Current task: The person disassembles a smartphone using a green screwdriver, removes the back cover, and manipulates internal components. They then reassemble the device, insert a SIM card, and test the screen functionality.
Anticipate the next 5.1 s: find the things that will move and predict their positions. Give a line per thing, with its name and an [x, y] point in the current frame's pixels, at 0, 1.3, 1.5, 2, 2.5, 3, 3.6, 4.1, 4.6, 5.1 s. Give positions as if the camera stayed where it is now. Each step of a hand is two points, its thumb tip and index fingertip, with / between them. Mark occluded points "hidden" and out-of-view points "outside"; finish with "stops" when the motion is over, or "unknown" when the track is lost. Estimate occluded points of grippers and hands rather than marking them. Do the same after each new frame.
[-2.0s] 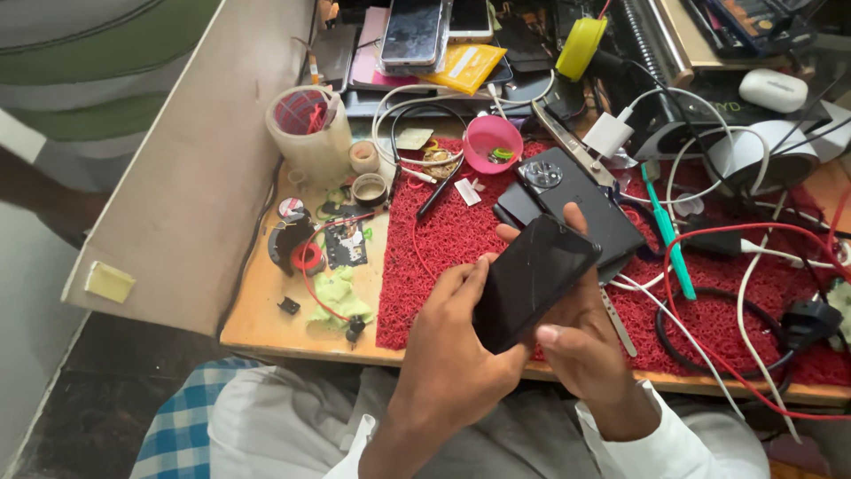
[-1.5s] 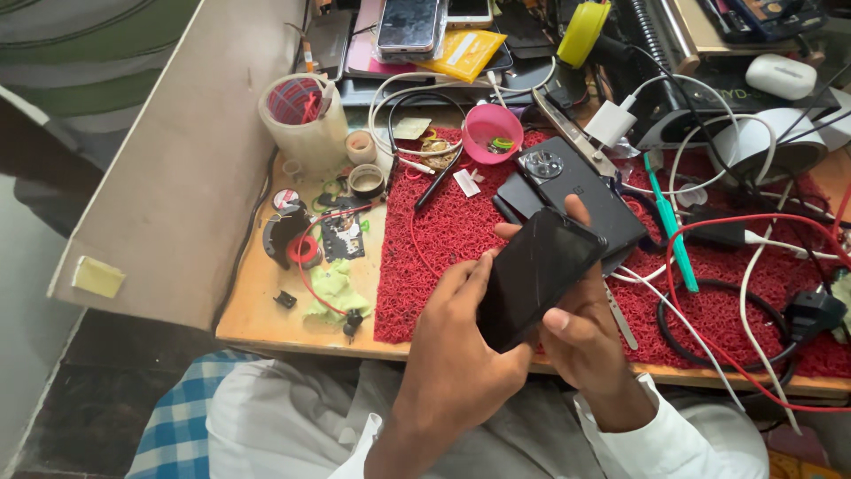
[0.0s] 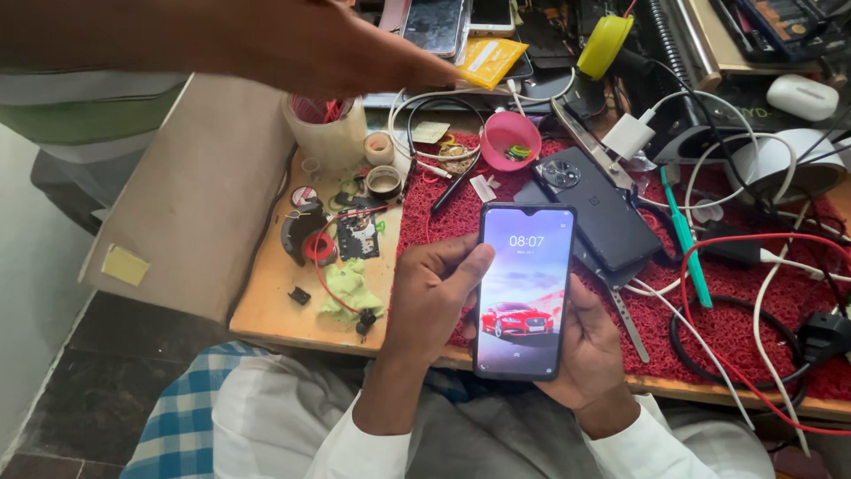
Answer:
smartphone with red car wallpaper: [524, 293] [509, 304] [512, 301] [503, 310] [560, 267] [560, 269] [522, 247] [521, 41] [492, 27] [492, 27]
black smartphone with round camera module: [598, 209] [598, 209] [598, 209] [598, 209] [598, 209] [598, 209] [598, 209] [598, 209] [598, 209] [567, 195]
left hand: [490, 250]/[507, 247] [461, 218]/[496, 228] [462, 219]/[496, 221] [499, 218]/[509, 238] [497, 321]/[503, 335] [542, 358]/[538, 333] [521, 328]/[521, 319] [498, 316]/[494, 303] [510, 330]/[505, 322] [495, 318]/[492, 306]
right hand: [579, 281]/[523, 271] [570, 279]/[483, 285] [571, 275]/[480, 285] [555, 279]/[474, 291] [623, 264]/[522, 247] [630, 261]/[526, 241] [546, 263]/[518, 241] [533, 40]/[531, 48] [510, 4]/outside [567, 234]/[601, 170]

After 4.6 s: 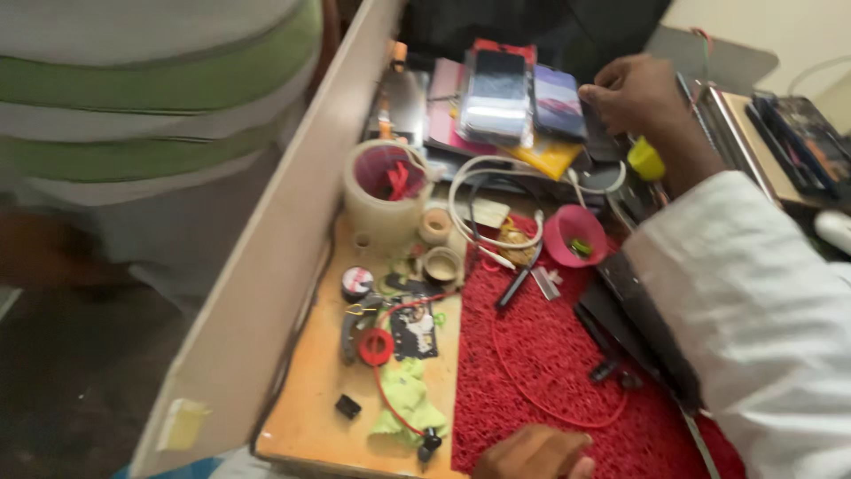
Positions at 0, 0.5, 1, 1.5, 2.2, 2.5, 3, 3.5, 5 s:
black smartphone with round camera module: [645, 319] [624, 298] [701, 287] [650, 348] [610, 372] [605, 372] [619, 362] stops
left hand: [586, 460]/[576, 447] [587, 458]/[582, 441] [581, 458]/[576, 440] [582, 459]/[577, 443] [772, 317]/[771, 307] [747, 327]/[789, 294] [673, 224]/[711, 212] [750, 312]/[733, 281] [625, 380]/[629, 355]
right hand: [583, 92]/[596, 89] [634, 345]/[668, 279] [843, 324]/[733, 298] [837, 410]/[745, 349] [786, 419]/[683, 375] [780, 418]/[673, 373] [782, 413]/[707, 364] [754, 401]/[685, 349] [749, 394]/[692, 362]

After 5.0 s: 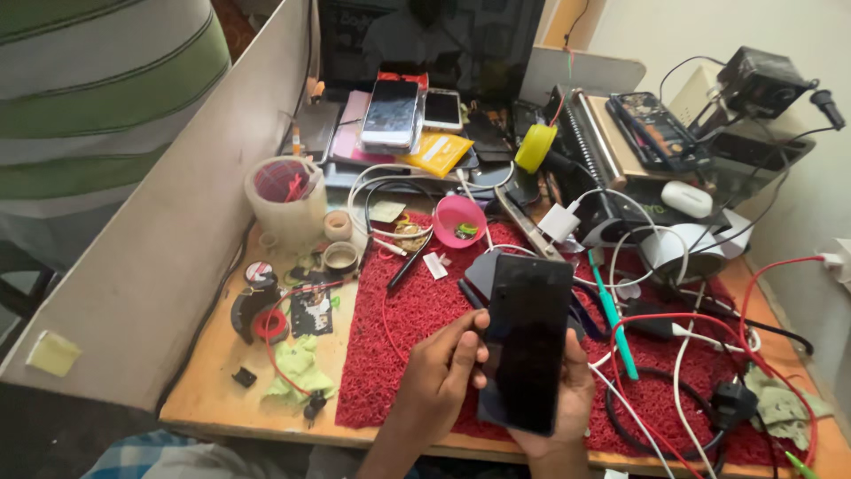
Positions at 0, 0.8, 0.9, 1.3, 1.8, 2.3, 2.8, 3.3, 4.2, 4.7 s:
black smartphone with round camera module: [525, 343] [524, 342] [523, 344] [521, 343] [601, 342] [662, 350] [639, 353] [460, 338] [435, 362] [479, 372]
thin flat black sheet: [481, 274] [481, 274] [481, 274] [481, 274] [514, 294] [540, 275] [549, 277] [544, 285] [544, 285] [583, 244]
left hand: [474, 335]/[488, 317] [475, 334]/[487, 318] [474, 334]/[486, 318] [472, 333]/[485, 318] [504, 376]/[510, 324] [516, 308]/[520, 265] [520, 311]/[526, 245] [424, 353]/[482, 322] [433, 350]/[446, 316] [486, 364]/[470, 321]
right hand: [574, 334]/[521, 310] [574, 332]/[522, 309] [573, 331]/[521, 309] [570, 332]/[522, 308] [663, 343]/[600, 291] [724, 361]/[660, 308] [708, 359]/[638, 317] [470, 375]/[489, 327] [561, 373]/[575, 349] [581, 280]/[594, 250]

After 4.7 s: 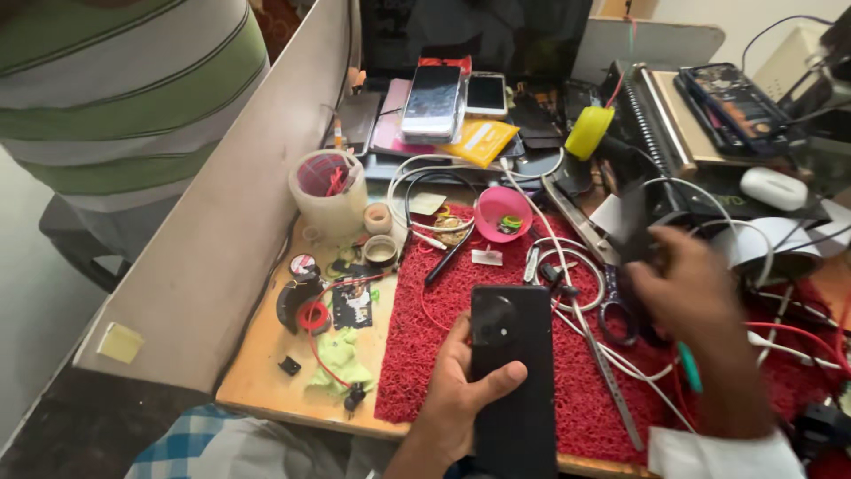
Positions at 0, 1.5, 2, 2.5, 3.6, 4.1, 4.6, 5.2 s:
black smartphone with round camera module: [513, 375] [504, 376] [503, 378] [502, 378] [503, 376] [502, 385] [494, 388] [483, 389]
thin flat black sheet: [636, 233] [597, 332] [590, 334] [585, 333] [578, 325] [531, 333] [501, 334] [484, 332]
left hand: [521, 368]/[504, 319] [520, 362]/[505, 324] [518, 363]/[502, 324] [518, 364]/[501, 322] [518, 363]/[502, 323] [520, 374]/[508, 319] [517, 378]/[508, 316] [504, 378]/[498, 319]
right hand: [632, 270]/[649, 236] [632, 329]/[638, 298] [627, 324]/[633, 294] [625, 321]/[631, 291] [626, 339]/[586, 306] [546, 332]/[542, 310] [521, 333]/[518, 312] [514, 336]/[511, 317]

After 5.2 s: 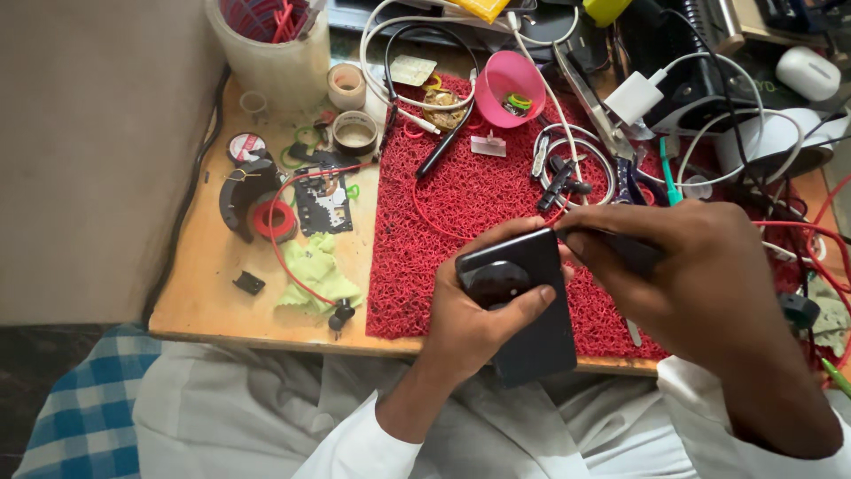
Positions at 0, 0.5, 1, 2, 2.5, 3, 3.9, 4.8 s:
thin flat black sheet: [625, 247] [646, 290] [643, 304] [638, 289] [627, 291] [619, 289] [618, 279] [596, 274]
left hand: [549, 295]/[541, 225] [549, 314]/[539, 250] [549, 309]/[537, 249] [544, 308]/[540, 238] [546, 309]/[542, 236] [544, 306]/[540, 235] stops
right hand: [572, 247]/[568, 223] [594, 285]/[587, 238] [597, 317]/[574, 251] [587, 282]/[572, 237] [580, 270]/[565, 233] [582, 268]/[563, 231] [583, 274]/[563, 229] [555, 249]/[565, 226]

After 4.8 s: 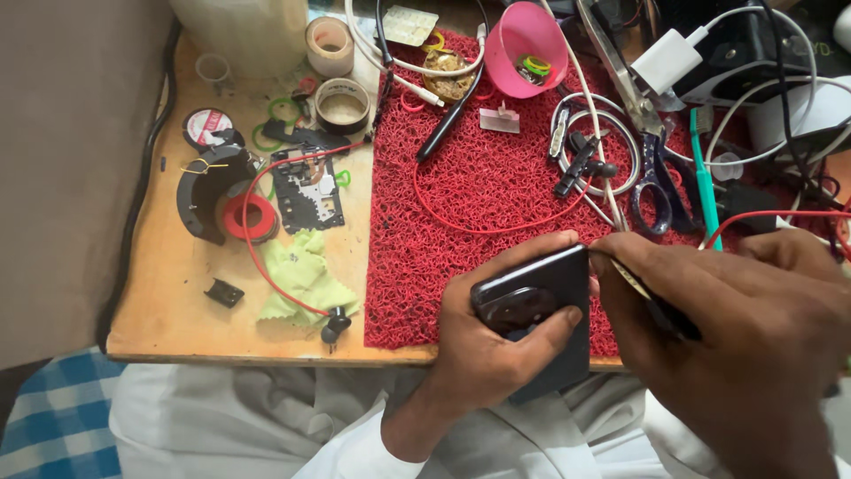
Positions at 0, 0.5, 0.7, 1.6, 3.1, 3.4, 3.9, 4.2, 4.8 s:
black smartphone with round camera module: [537, 317] [541, 322] [542, 321] [542, 319] [541, 322] [528, 335] [535, 324] [545, 338] [532, 339]
thin flat black sheet: [654, 301] [679, 279] [674, 281] [682, 303] [669, 273] [648, 282] [636, 278] [670, 304] [769, 254]
left hand: [577, 321]/[570, 239] [578, 326]/[578, 244] [578, 325]/[579, 244] [577, 324]/[577, 245] [574, 307]/[570, 228] [567, 317]/[573, 230] [567, 310]/[565, 227] [577, 327]/[573, 244] [556, 339]/[546, 258]
right hand: [599, 265]/[615, 238] [606, 270]/[602, 245] [607, 275]/[610, 248] [607, 269]/[609, 243] [620, 254]/[608, 233] [606, 263]/[596, 239] [595, 256]/[600, 228] [613, 269]/[616, 235] [794, 239]/[810, 215]

